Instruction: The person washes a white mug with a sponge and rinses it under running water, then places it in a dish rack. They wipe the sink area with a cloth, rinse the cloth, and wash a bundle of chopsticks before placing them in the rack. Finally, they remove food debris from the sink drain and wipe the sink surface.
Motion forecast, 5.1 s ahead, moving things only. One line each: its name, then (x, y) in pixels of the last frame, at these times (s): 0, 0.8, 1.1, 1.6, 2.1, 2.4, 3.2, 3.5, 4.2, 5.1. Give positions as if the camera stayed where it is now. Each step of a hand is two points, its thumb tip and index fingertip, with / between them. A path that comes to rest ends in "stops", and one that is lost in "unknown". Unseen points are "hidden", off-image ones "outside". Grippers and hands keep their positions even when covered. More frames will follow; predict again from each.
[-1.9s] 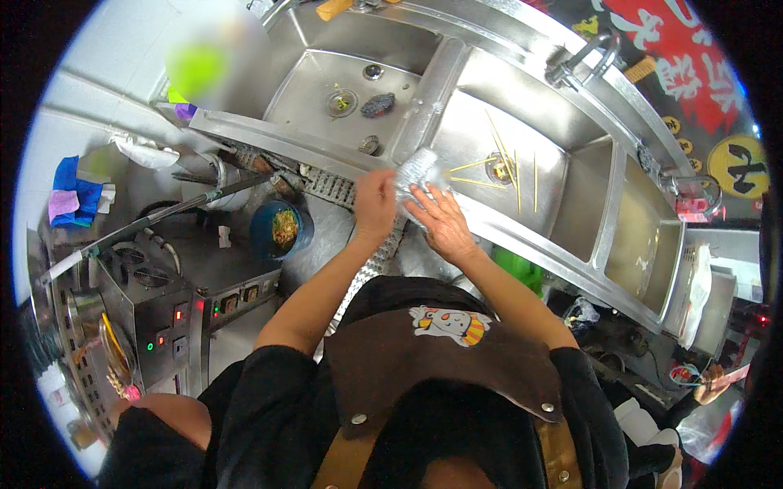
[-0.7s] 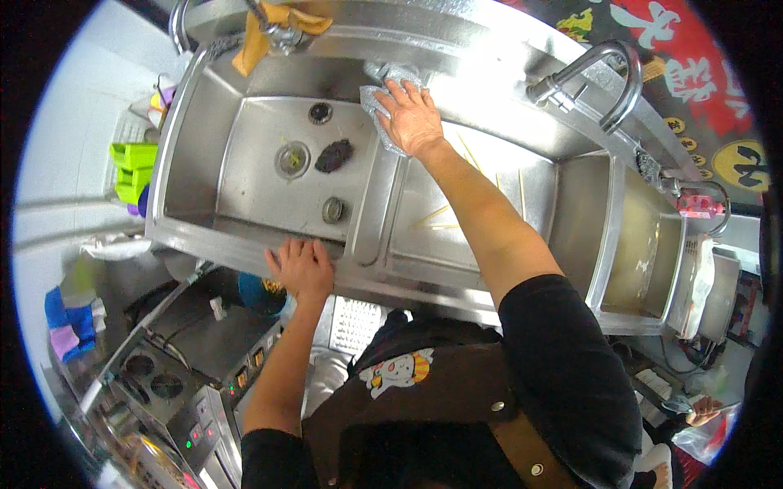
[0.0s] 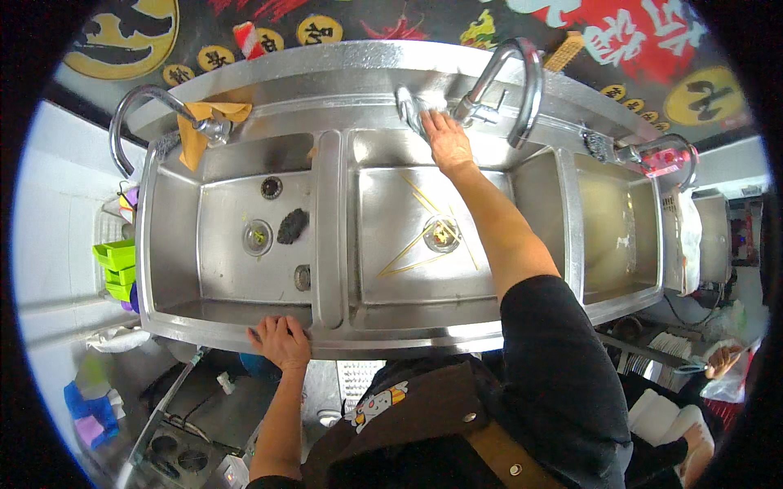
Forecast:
grey cleaning cloth: (416, 114) (450, 168) (463, 191) (484, 201) (499, 183) (448, 146) (418, 134) (395, 104) (260, 120) (391, 116)
chrome gooseneck faucet with side lever: (511, 55) (507, 57) (511, 55) (511, 55) (513, 58) (472, 47) (465, 19) stops
right hand: (436, 139)/(423, 113) (495, 124)/(496, 109) (473, 165)/(474, 162) (509, 159)/(495, 157) (537, 110)/(525, 108) (440, 67)/(451, 84) (434, 102)/(429, 95) (400, 91)/(392, 78) (256, 144)/(246, 131) (391, 121)/(390, 107)

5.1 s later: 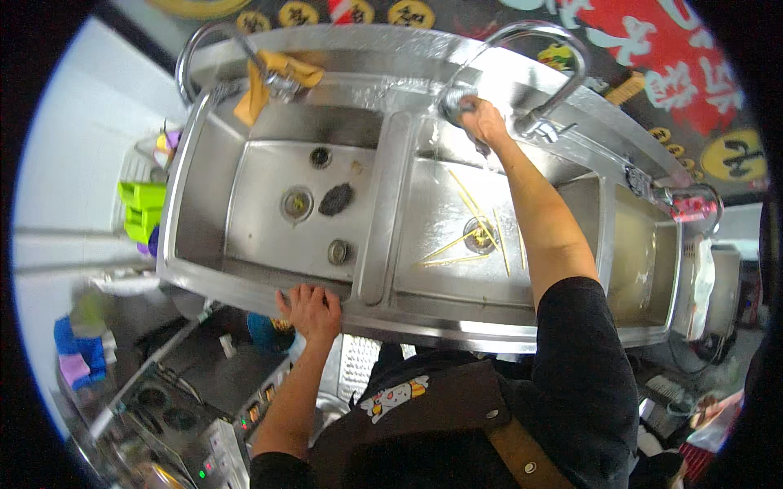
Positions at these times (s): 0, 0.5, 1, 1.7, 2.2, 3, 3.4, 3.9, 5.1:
grey cleaning cloth: (461, 112) (385, 149) (372, 289) (536, 314) (616, 187) (519, 168) (442, 136) (446, 109) (494, 78)
left hand: (327, 293)/(322, 295) (329, 289)/(326, 292) (317, 276)/(313, 279) (321, 277)/(312, 277) (383, 250)/(350, 217) (387, 249)/(354, 219) (393, 254)/(357, 223) (398, 252)/(360, 220) (390, 251)/(355, 219)
right hand: (461, 117)/(461, 104) (387, 187)/(379, 168) (337, 310)/(338, 295) (520, 312)/(526, 306) (610, 187)/(623, 180) (522, 186)/(524, 170) (470, 126)/(466, 125) (458, 97)/(465, 81) (509, 52)/(508, 38)

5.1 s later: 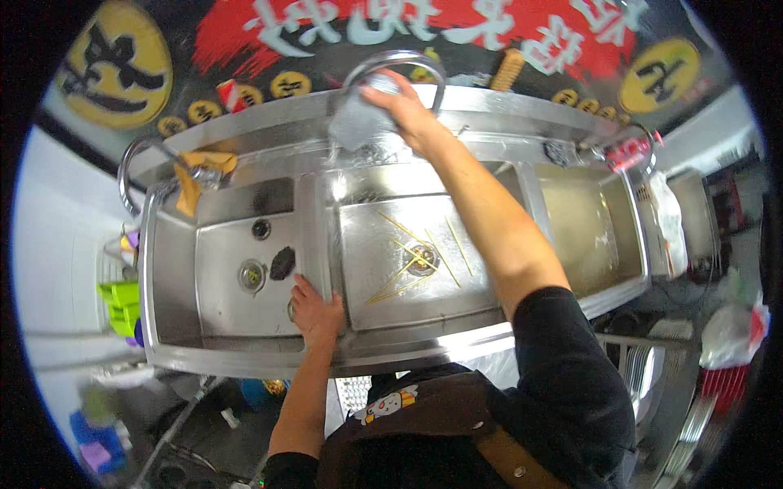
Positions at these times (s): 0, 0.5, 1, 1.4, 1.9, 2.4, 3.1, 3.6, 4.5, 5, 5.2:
grey cleaning cloth: (363, 119) (425, 196) (515, 111) (469, 147) (518, 160) (526, 211) (535, 234) (484, 168) (342, 224) (331, 253) (372, 298)
chrome gooseneck faucet with side lever: (406, 60) (454, 104) (483, 72) stops
right hand: (364, 92)/(371, 75) (428, 154)/(430, 153) (508, 112)/(521, 100) (463, 160)/(474, 159) (507, 164)/(520, 151) (530, 235)/(546, 223) (536, 260)/(537, 249) (499, 164)/(496, 167) (345, 214)/(342, 192) (346, 273)/(328, 265) (368, 293)/(357, 283)

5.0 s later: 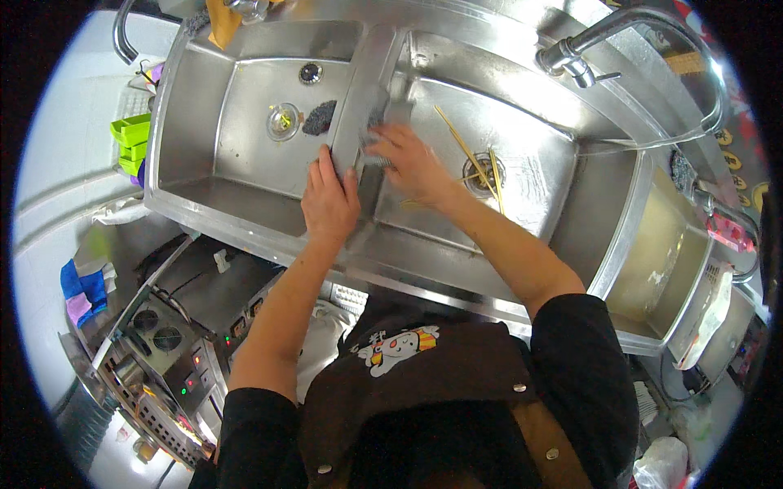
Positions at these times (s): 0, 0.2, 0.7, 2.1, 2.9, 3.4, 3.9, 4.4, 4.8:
grey cleaning cloth: (378, 132) (408, 202) (473, 260) (552, 165) (523, 149) stops
chrome gooseneck faucet with side lever: (648, 16) (648, 16) (648, 16) (648, 16) (648, 16) (648, 16) (648, 16) (648, 16) (663, 25)
bundle of bamboo chopsticks: (477, 165) (477, 165) (477, 165) (477, 165) (466, 139) (474, 153) (554, 192) (515, 253) (527, 289)
left hand: (352, 171)/(325, 148) (351, 168)/(325, 145) (350, 163)/(323, 141) (344, 168)/(319, 147) (351, 172)/(320, 147) (348, 171)/(322, 148) (345, 157)/(323, 137) (386, 124)/(402, 87) (645, 141)/(643, 81)
right hand: (389, 161)/(369, 145) (405, 193)/(397, 175) (468, 267)/(470, 253) (525, 169)/(548, 156) (472, 147)/(476, 147) (482, 166)/(484, 161) (542, 188)/(539, 188) (512, 264)/(519, 256) (524, 289)/(535, 290)

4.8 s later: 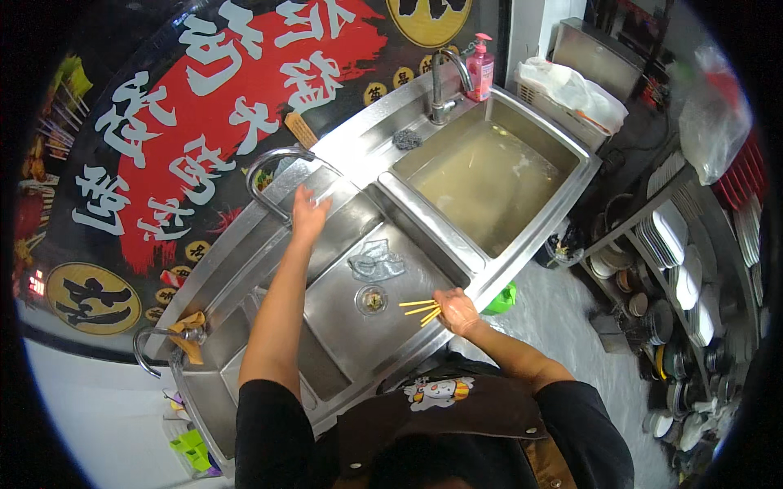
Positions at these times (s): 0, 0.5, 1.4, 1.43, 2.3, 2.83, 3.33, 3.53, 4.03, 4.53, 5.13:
chrome gooseneck faucet with side lever: (269, 160) (272, 194) (245, 214) stops
bundle of bamboo chopsticks: (431, 309) (413, 317) (323, 258) (321, 260) (296, 292) (293, 281) (293, 270) (298, 286) (302, 303) (311, 246) (332, 243)
left hand: (328, 198)/(302, 185) (292, 168)/(293, 183) (303, 320)/(318, 304) (300, 316)/(314, 300) (291, 319)/(304, 324) (284, 306)/(296, 305) (290, 295)/(299, 300) (296, 311)/(306, 318) (294, 325)/(305, 320) (287, 272)/(297, 265) (304, 233)/(314, 233)
right hand: (438, 310)/(440, 302) (433, 313)/(432, 305) (295, 250)/(295, 266) (293, 257)/(294, 272) (273, 287)/(275, 303) (272, 283)/(275, 295) (283, 289)/(288, 302) (279, 279)/(280, 292) (259, 259)/(266, 269) (289, 250)/(290, 265) (307, 247)/(310, 256)

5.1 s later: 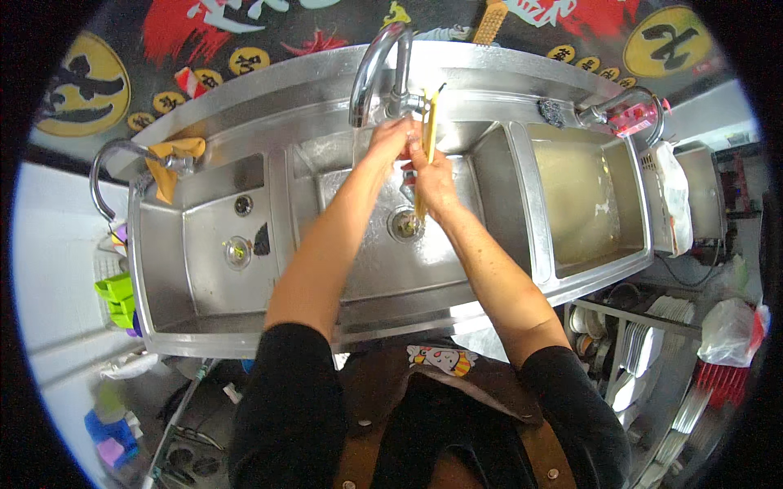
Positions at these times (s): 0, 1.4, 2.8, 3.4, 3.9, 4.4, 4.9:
bundle of bamboo chopsticks: (427, 153) (389, 125) (350, 208) (364, 161) (358, 160) (352, 192) (373, 136)
left hand: (405, 120)/(412, 127) (348, 152)/(345, 141) (341, 243)/(356, 251) (352, 177)/(364, 186) (353, 175)/(366, 192) (344, 234)/(354, 251) (348, 157)/(366, 168)
right hand: (412, 144)/(403, 153) (381, 111)/(360, 121) (359, 141)/(347, 151) (350, 158)/(340, 164) (348, 161)/(337, 173) (350, 131)/(342, 137) (362, 127)/(350, 136)

